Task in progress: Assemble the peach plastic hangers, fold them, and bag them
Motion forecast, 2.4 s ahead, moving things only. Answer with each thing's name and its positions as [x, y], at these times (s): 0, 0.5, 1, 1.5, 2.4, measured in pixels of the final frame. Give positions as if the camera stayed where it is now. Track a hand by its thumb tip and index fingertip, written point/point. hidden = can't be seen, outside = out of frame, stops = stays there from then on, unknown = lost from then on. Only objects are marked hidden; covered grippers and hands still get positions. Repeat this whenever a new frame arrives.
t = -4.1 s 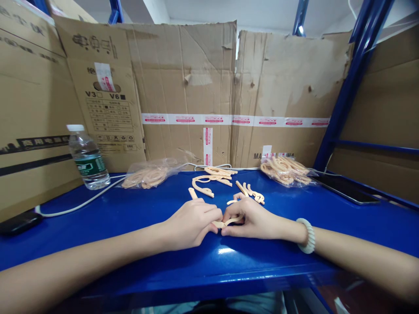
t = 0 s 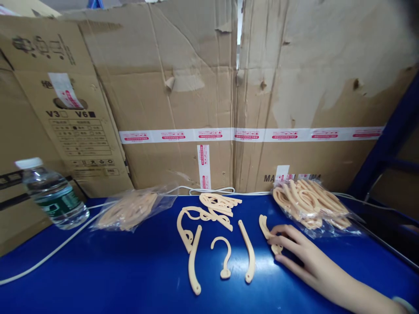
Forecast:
peach looped hanger section: [187, 221] [187, 221] [187, 221] [189, 226] [194, 215]
right hand: [276, 255]/[265, 244] [273, 252]/[267, 240] [274, 260]/[266, 243] [253, 228]/[247, 221] [255, 236]/[252, 236]

